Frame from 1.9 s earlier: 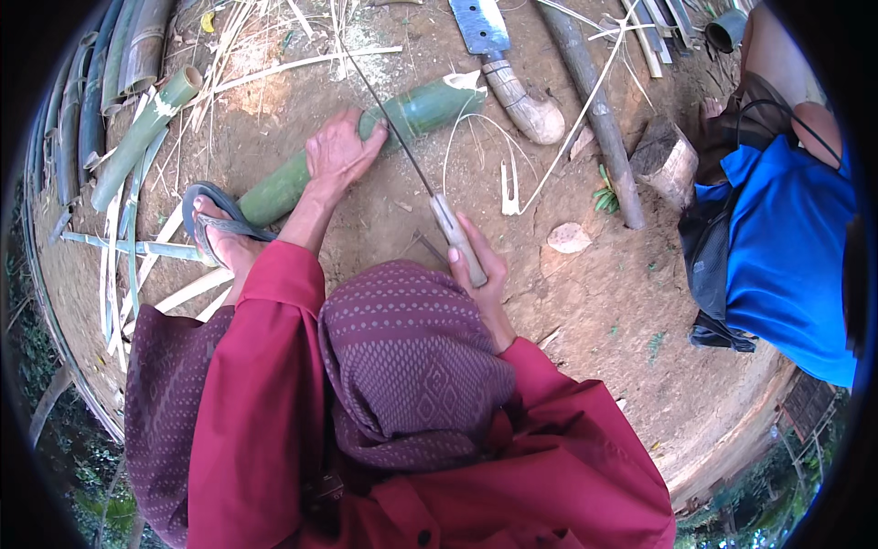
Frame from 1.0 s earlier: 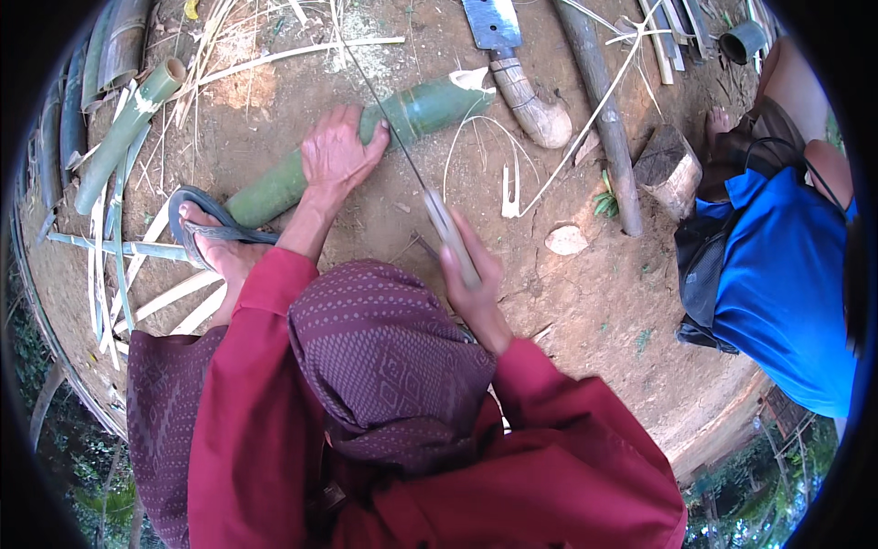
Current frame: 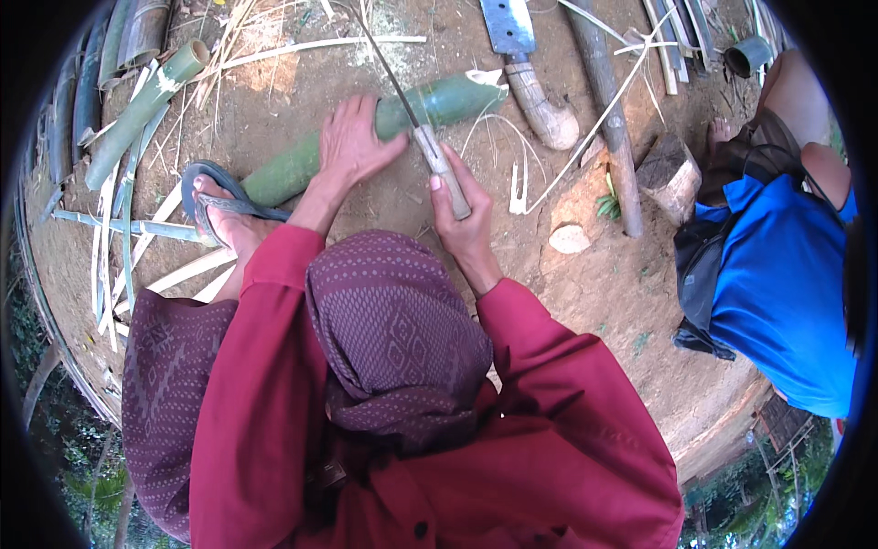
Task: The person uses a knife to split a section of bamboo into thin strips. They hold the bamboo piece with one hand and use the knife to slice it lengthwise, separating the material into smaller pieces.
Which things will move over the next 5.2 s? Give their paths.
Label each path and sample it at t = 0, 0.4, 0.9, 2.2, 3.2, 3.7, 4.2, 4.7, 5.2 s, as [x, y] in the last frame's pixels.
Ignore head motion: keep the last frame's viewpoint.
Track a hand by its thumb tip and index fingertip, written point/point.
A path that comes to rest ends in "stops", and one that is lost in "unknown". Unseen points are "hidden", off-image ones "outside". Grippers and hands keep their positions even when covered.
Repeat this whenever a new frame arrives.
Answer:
long green bamboo tube: [368, 132] [384, 121] [406, 100] [369, 119] [354, 120] [370, 108] [372, 125] [354, 105] [361, 97]
hand saw with wooden handle: [410, 114] [459, 204] [452, 71] [453, 198] [446, 203] [424, 117] [419, 119] [402, 113] [418, 127]
left hand: [399, 126]/[370, 99] [389, 139]/[369, 99] [411, 129]/[393, 87] [381, 134]/[360, 97] [371, 136]/[350, 95] [380, 143]/[362, 98] [384, 146]/[367, 103] [368, 132]/[351, 89] [374, 122]/[354, 82]
right hand: [435, 179]/[447, 142] [470, 266]/[487, 228] [469, 163]/[486, 124] [475, 256]/[486, 219] [469, 264]/[482, 224] [451, 216]/[460, 182] [442, 187]/[454, 150] [428, 189]/[439, 153] [442, 203]/[456, 167]

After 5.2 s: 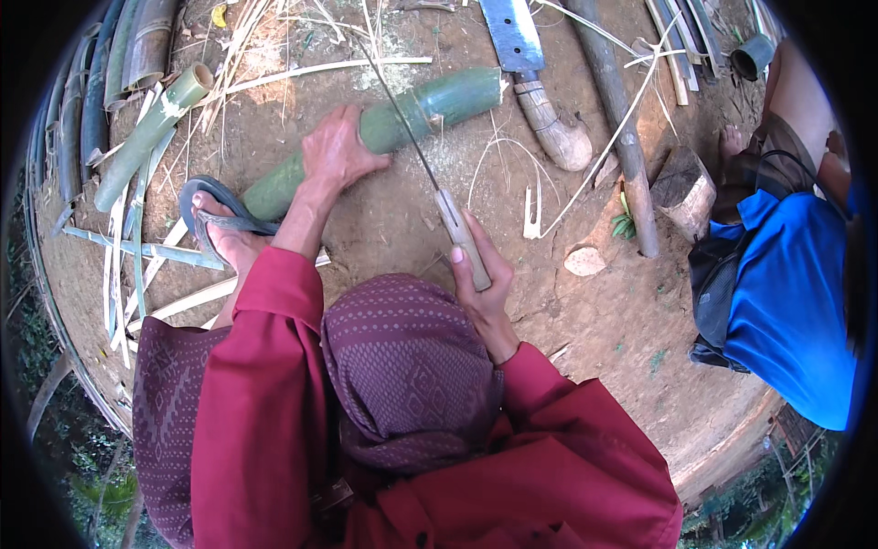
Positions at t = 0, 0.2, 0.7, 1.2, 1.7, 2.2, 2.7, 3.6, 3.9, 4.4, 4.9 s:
long green bamboo tube: [368, 133] [370, 135] [369, 134] [369, 139] [368, 128] [366, 127] [366, 127] [377, 129] [368, 115] [376, 114] [370, 125]
hand saw with wooden handle: [428, 170] [440, 177] [461, 238] [459, 242] [450, 209] [411, 138] [458, 235] [423, 136] [441, 174] [447, 161] [448, 181]
left hand: [382, 159]/[360, 116] [384, 160]/[361, 119] [383, 159]/[366, 110] [382, 160]/[368, 114] [378, 149]/[362, 107] [378, 150]/[360, 105] [380, 156]/[360, 112] [389, 161]/[369, 115] [384, 150]/[363, 104] [392, 136]/[366, 98] [388, 151]/[360, 109]
right hand: [455, 250]/[469, 212] [464, 251]/[477, 214] [486, 308]/[499, 272] [480, 311]/[494, 274] [471, 287]/[487, 244] [435, 225]/[448, 183] [447, 235]/[461, 196] [448, 206]/[458, 165] [468, 250]/[478, 212] [472, 231]/[482, 194] [470, 250]/[482, 211]

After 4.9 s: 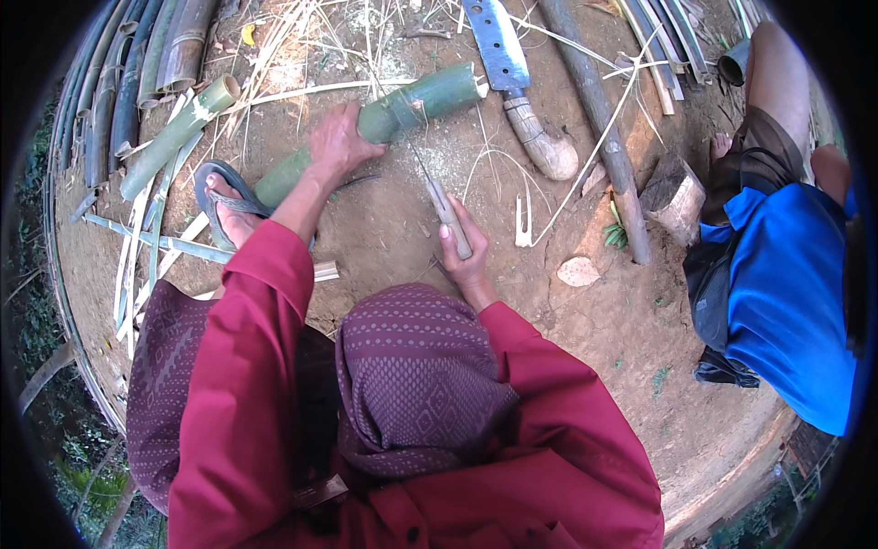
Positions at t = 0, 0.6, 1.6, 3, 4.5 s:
long green bamboo tube: [365, 126] [370, 139] [390, 147] [388, 179] [401, 174]
hand saw with wooden handle: [423, 166] [440, 199] [460, 211] [447, 204] [550, 315]
left hand: [379, 148]/[357, 114] [379, 159]/[368, 116] [399, 166]/[381, 130] [401, 197]/[382, 164] [413, 204]/[395, 159]
right hand: [442, 226]/[453, 193] [462, 261]/[474, 226] [480, 280]/[489, 246] [477, 268]/[484, 235] [567, 381]/[582, 357]

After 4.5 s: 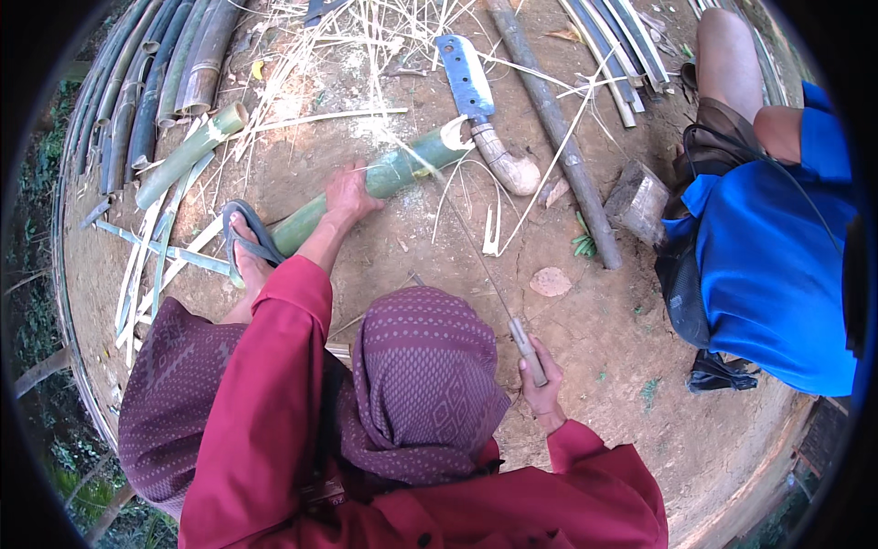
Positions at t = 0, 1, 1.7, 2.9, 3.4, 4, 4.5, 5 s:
long green bamboo tube: [369, 183] [311, 184] [287, 187] [289, 172] [294, 159] [318, 154] [323, 161] [313, 153]
hand saw with wooden handle: [499, 295] [464, 267] [359, 186] [340, 170] [336, 151] [379, 186] [352, 143] [339, 132]
left hand: [379, 207]/[365, 172] [344, 187]/[327, 148] [319, 180]/[297, 152] [315, 171]/[298, 148] [315, 165]/[306, 138] [337, 157]/[322, 135] [345, 162]/[329, 138] [336, 161]/[320, 138]
right hand: [522, 358]/[534, 335] [521, 346]/[510, 331] [393, 242]/[404, 206] [360, 215]/[366, 184] [349, 189]/[358, 165] [391, 218]/[397, 188] [368, 184]/[377, 154] [354, 172]/[363, 146]

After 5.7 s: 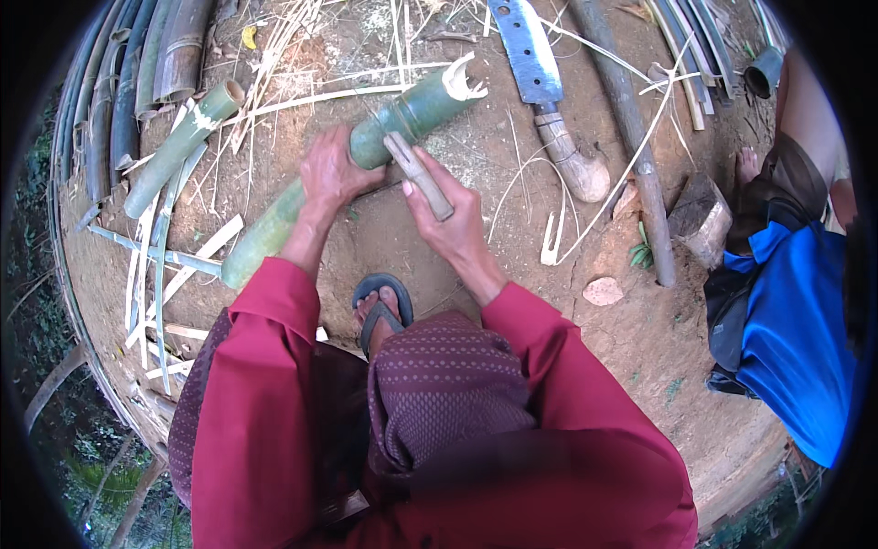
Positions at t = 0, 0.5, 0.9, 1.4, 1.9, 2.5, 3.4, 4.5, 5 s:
long green bamboo tube: [340, 159] [343, 162] [336, 151] [327, 156] [310, 141] [312, 159] [215, 240] [243, 229] [208, 251]
hand saw with wooden handle: [379, 126] [389, 140] [418, 172] [415, 185] [376, 147] [407, 147] [547, 281] [457, 262] [457, 262]
machete with perforated blade: [546, 108] [546, 108] [546, 108] [546, 108] [546, 108] [546, 108] [546, 108] [524, 106] outside
left hand: [375, 161]/[349, 122] [375, 166]/[352, 127] [370, 168]/[351, 128] [367, 165]/[348, 126] [342, 153]/[323, 116] [346, 183]/[298, 120] [224, 298]/[198, 229] [217, 345]/[205, 294] [178, 358]/[176, 311]
right hand: [404, 182]/[416, 141] [434, 229]/[441, 188] [449, 253]/[461, 211] [452, 246]/[459, 205] [415, 221]/[422, 180] [460, 236]/[471, 184] [566, 377]/[590, 344] [517, 175]/[528, 155] [351, 100]/[391, 45]

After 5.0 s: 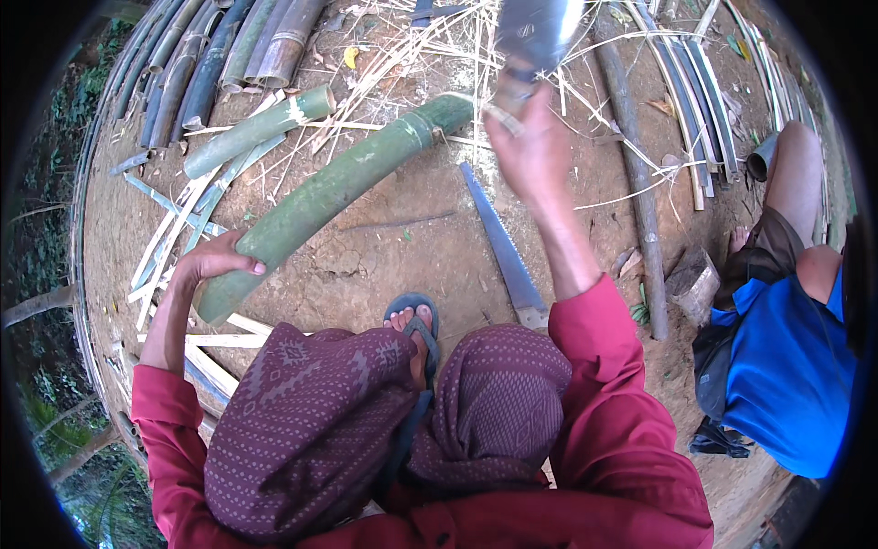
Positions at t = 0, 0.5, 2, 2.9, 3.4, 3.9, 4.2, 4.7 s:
long green bamboo tube: [321, 196] [267, 245] [381, 259] [322, 233] [370, 151] [406, 172] [418, 177] [417, 167]
hand saw with wooden handle: [509, 261] [509, 261] [509, 261] [509, 261] [536, 261] [557, 297] [585, 306] [527, 220]
machete with perforated blade: [521, 66] [464, 122] [562, 198] stops
short bamboo offcut with jagged end: hidden [415, 150] [415, 150] [425, 36] outside stops
left hand: [257, 270]/[258, 238] [242, 311]/[239, 267] [393, 275]/[390, 225] [343, 247]/[334, 194] [389, 169]/[402, 120] [425, 189]/[447, 131] [447, 200]/[459, 136] [475, 180]/[464, 134]
right hand: [496, 127]/[522, 105] [444, 178]/[462, 151] [538, 344]/[551, 340] [483, 53]/[475, 61] [549, 337]/[564, 321] [574, 373]/[584, 359] [582, 375]/[589, 363] [545, 281]/[541, 285]

